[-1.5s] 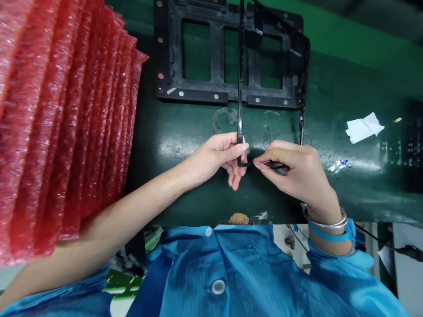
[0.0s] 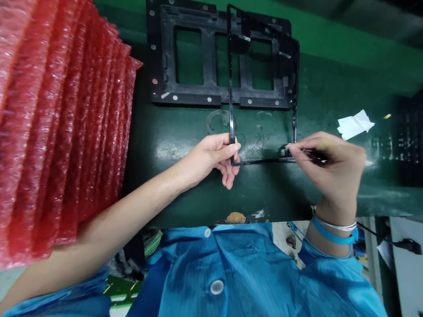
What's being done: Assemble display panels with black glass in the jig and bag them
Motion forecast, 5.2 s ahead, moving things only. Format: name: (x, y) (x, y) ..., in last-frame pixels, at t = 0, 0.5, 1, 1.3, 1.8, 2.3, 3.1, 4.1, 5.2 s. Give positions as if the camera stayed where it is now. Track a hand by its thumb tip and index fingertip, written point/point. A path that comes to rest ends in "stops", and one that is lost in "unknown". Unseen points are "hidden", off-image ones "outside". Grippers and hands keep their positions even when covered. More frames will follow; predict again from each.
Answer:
thin black plastic bezel frame: (263, 92) (263, 97) (266, 95) (264, 96) (268, 103) (272, 93) (272, 93) (269, 94) (273, 101)
black tweezers: (314, 155) (272, 164) (273, 160) (271, 162) (267, 172) (307, 171) (307, 165) (285, 161) (276, 165)
left hand: (249, 149)/(235, 158) (251, 148)/(236, 159) (254, 148)/(237, 159) (250, 146)/(237, 159) (251, 165)/(237, 154) (243, 161)/(234, 151) stops
right hand: (292, 150)/(289, 156) (255, 163)/(252, 169) (258, 163)/(254, 169) (252, 163)/(250, 169) (259, 161)/(254, 170) (289, 160)/(285, 167) (289, 161)/(282, 160) (268, 158)/(263, 163) (263, 164)/(261, 170)

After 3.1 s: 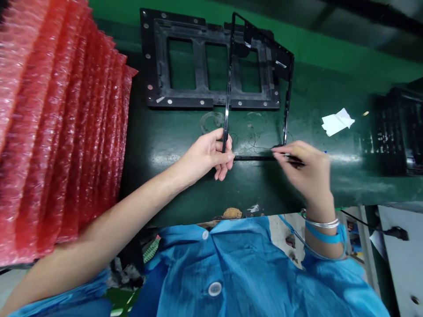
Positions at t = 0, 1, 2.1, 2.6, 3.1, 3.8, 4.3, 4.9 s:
thin black plastic bezel frame: (258, 95) (255, 96) (259, 102) (257, 102) (255, 100) (266, 96) (273, 102) (297, 119)
black tweezers: (295, 159) (275, 156) (267, 161) (268, 162) (292, 168) (313, 156) (260, 147) (355, 105)
left hand: (237, 159)/(227, 149) (236, 159)/(227, 150) (237, 160)/(228, 150) (236, 160)/(228, 150) (234, 158)/(227, 150) (240, 160)/(231, 151) (243, 169)/(234, 161) (245, 177)/(234, 173)
right hand: (279, 157)/(273, 157) (259, 155)/(255, 159) (256, 161)/(254, 167) (257, 160)/(251, 167) (279, 159)/(277, 165) (297, 151)/(288, 149) (245, 144)/(242, 152) (358, 72)/(358, 95)

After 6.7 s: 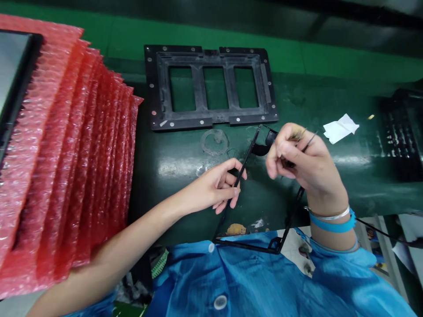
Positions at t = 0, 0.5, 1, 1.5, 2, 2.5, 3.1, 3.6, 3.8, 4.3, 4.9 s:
black tweezers: (295, 153) (261, 170) (287, 156) (273, 160) (263, 169) (266, 171) (296, 153) (335, 151) (274, 153) (265, 164) (272, 157)
left hand: (244, 193)/(242, 180) (247, 181)/(240, 181) (244, 182)/(241, 182) (246, 183)/(241, 182) (249, 184)/(243, 181) (249, 186)/(241, 183) (248, 186)/(239, 185) (248, 187)/(239, 187) stops
right hand: (276, 142)/(283, 153) (244, 171)/(248, 180) (271, 143)/(279, 153) (251, 164)/(250, 167) (246, 168)/(242, 170) (257, 162)/(252, 171) (278, 143)/(271, 146) (323, 127)/(326, 141) (259, 153)/(260, 151) (249, 156)/(248, 162) (250, 155)/(250, 156)

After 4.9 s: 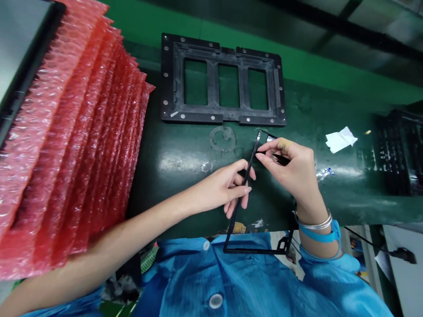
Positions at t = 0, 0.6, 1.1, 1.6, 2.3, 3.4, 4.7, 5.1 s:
thin black plastic bezel frame: (269, 195) (268, 200) (267, 201) (265, 203) stops
black tweezers: (280, 158) (286, 156) (268, 164) (265, 172) (268, 170) (268, 166) (267, 165) (270, 162)
left hand: (254, 189)/(253, 181) (252, 193)/(249, 188) (253, 185)/(246, 177) (250, 185)/(245, 177) (252, 186)/(247, 176) stops
right hand: (258, 154)/(259, 155) (271, 148)/(265, 152) (250, 164)/(247, 164) (251, 166)/(248, 166) (254, 163)/(248, 170) (252, 163)/(249, 166) (258, 164)/(251, 170) (253, 159)/(250, 165)

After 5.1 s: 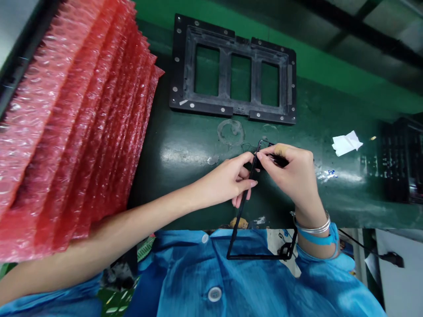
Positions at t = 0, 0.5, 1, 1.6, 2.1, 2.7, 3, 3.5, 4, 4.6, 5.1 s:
thin black plastic bezel frame: (272, 202) (271, 201) (272, 201) (272, 201) (273, 202) (264, 192) (263, 189) (264, 180) (261, 179) (258, 193) (251, 162)
black tweezers: (279, 159) (277, 161) (277, 160) (278, 160) (267, 155) (362, 169) (323, 169) (257, 181) (259, 192) (266, 172) (301, 171)
left hand: (257, 184)/(255, 173) (257, 184)/(255, 173) (257, 185)/(253, 174) (256, 183)/(256, 172) (256, 185)/(257, 172) (258, 167)/(256, 161) (260, 153)/(249, 155) (256, 147)/(247, 151) (256, 145)/(245, 151) (261, 161)/(260, 154) (234, 125)/(247, 117)
right hand: (262, 155)/(258, 161) (260, 157)/(256, 163) (263, 158)/(257, 164) (263, 157)/(256, 162) (262, 159)/(263, 165) (334, 160)/(337, 167) (312, 163)/(305, 152) (242, 181)/(245, 183) (237, 199)/(245, 196) (246, 170)/(247, 177) (291, 153)/(303, 162)

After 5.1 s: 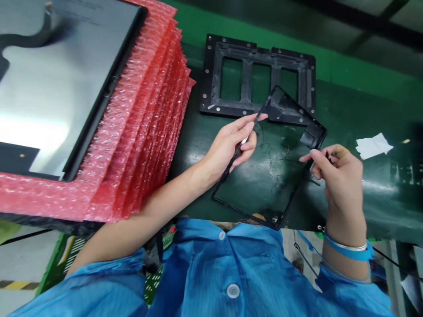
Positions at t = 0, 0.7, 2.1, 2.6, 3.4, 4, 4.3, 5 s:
thin black plastic bezel frame: (271, 158) (271, 142) (268, 139) (270, 138) stops
black tweezers: (322, 169) (279, 163) (251, 182) (252, 182) (253, 181) (256, 179) (252, 181) (253, 181)
left hand: (257, 123)/(268, 116) (248, 120)/(251, 137) (247, 114)/(245, 144) (252, 115)/(247, 146) stops
right hand: (311, 151)/(323, 160) (268, 163)/(266, 155) (243, 178)/(241, 188) (242, 180)/(242, 184) (244, 179)/(242, 182) (248, 176)/(245, 181) (243, 178)/(241, 183) (242, 179)/(242, 182)

